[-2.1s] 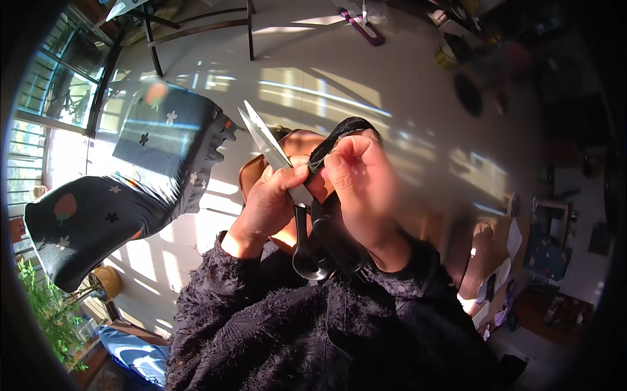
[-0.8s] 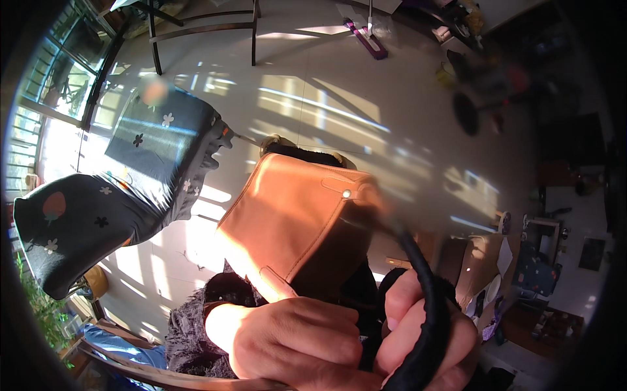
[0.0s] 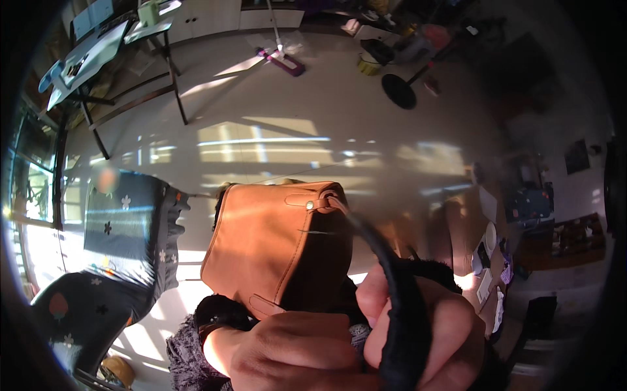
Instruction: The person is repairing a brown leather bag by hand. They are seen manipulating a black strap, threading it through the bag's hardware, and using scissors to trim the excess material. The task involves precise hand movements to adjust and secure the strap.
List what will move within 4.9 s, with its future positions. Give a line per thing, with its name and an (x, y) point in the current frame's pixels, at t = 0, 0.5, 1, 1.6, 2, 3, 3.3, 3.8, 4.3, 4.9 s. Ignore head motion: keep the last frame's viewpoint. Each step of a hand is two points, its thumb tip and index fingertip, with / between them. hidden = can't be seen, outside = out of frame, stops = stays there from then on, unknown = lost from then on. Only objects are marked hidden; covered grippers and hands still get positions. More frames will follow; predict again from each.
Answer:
black-handled scissors: hidden hidden (273, 269) (250, 259) (241, 252) (238, 254) (241, 254) (243, 255) stops
brown leather bag with black-wrapped strap: (276, 244) (318, 253) (227, 263) (227, 262) (268, 251) (263, 270) (267, 269) (267, 268) (264, 266) (265, 259)
green thread: hidden hidden (274, 231) (264, 213) (254, 206) (255, 211) (257, 210) stops
left hand: (332, 380)/(357, 359) (343, 385)/(368, 362) (265, 239)/(284, 233) (250, 225)/(262, 230) (240, 221)/(253, 218) (237, 219)/(254, 225) (239, 221)/(255, 224) stops
right hand: (379, 388)/(394, 377) outside (287, 224)/(280, 216) (271, 196)/(271, 196) (267, 189)/(264, 192) (272, 207)/(275, 206) (272, 208)/(274, 206) (275, 206)/(277, 205) stops

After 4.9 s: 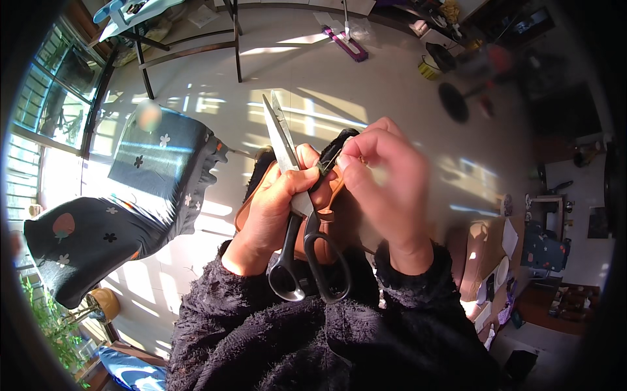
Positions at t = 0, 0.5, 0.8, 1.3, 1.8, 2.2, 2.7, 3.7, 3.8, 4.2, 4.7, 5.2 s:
black-handled scissors: (301, 201) (302, 202) (302, 202) (303, 202) (306, 202) (307, 202) (308, 202) (314, 203) (312, 202) (305, 194) (306, 187) (308, 188)
brown leather bag with black-wrapped strap: (318, 210) (318, 207) (318, 208) (318, 208) (268, 200) (265, 200) (264, 200) (265, 201) (265, 202) (286, 213) (295, 216) (296, 218)
left hand: (310, 166)/(315, 176) (308, 167)/(311, 177) (310, 168)/(310, 176) (309, 169)/(313, 177) (315, 172)/(323, 179) (319, 170)/(328, 177) (322, 169)/(325, 175) (323, 173)/(334, 177) (321, 171)/(333, 175) (311, 168)/(334, 159) (324, 173)/(341, 165) (325, 171)/(341, 165)
right hand: (345, 162)/(351, 160) (344, 162)/(349, 161) (344, 160)/(350, 162) (345, 161)/(350, 160) (348, 157)/(353, 159) (352, 155)/(353, 156) (350, 157)/(350, 157) (368, 141)/(361, 140) (365, 139)/(360, 139) (354, 147)/(356, 142) (354, 141)/(352, 145) (348, 149)/(352, 153)

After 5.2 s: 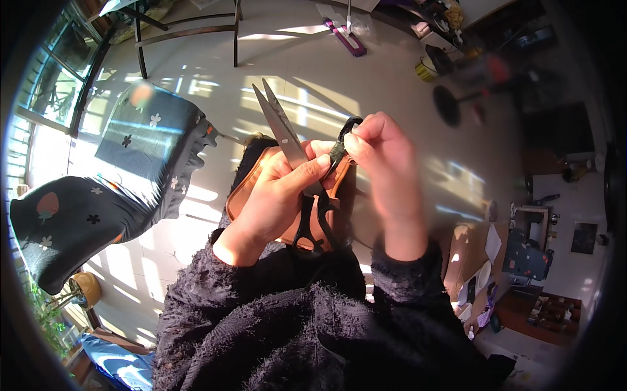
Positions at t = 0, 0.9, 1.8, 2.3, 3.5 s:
green thread: (339, 150) hidden (324, 157) (329, 155) (333, 159)
left hand: (326, 158)/(341, 153) (321, 145)/(332, 157) (320, 140)/(329, 150) (320, 143)/(331, 148) (317, 146)/(330, 150)
right hand: (350, 137)/(354, 142) (346, 181)/(348, 177) (328, 261)/(330, 264) (336, 178)/(356, 166) (347, 179)/(352, 183)

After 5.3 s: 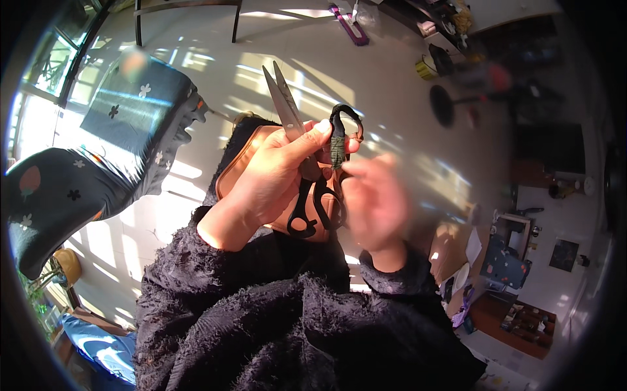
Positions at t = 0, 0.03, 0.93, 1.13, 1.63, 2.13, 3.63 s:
black-handled scissors: (309, 166) (308, 167) (305, 166) (307, 168) (310, 172) (312, 180) (308, 177)
brown leather bag with black-wrapped strap: (289, 195) (288, 196) (285, 193) (285, 190) (276, 185) stops
green thread: (338, 152) (338, 153) (341, 150) (342, 154) (348, 155) (351, 163) (348, 162)
left hand: (323, 125)/(345, 134) (323, 126)/(345, 135) (317, 122)/(336, 135) (319, 130)/(335, 140) (330, 138)/(350, 146) (337, 143)/(351, 156) (332, 152)/(349, 152)
right hand: (343, 176)/(348, 166) (343, 173)/(350, 160) (350, 151)/(357, 136) (350, 148)/(356, 140) (361, 133)/(364, 131) (358, 137)/(362, 139) (376, 131)/(372, 128)

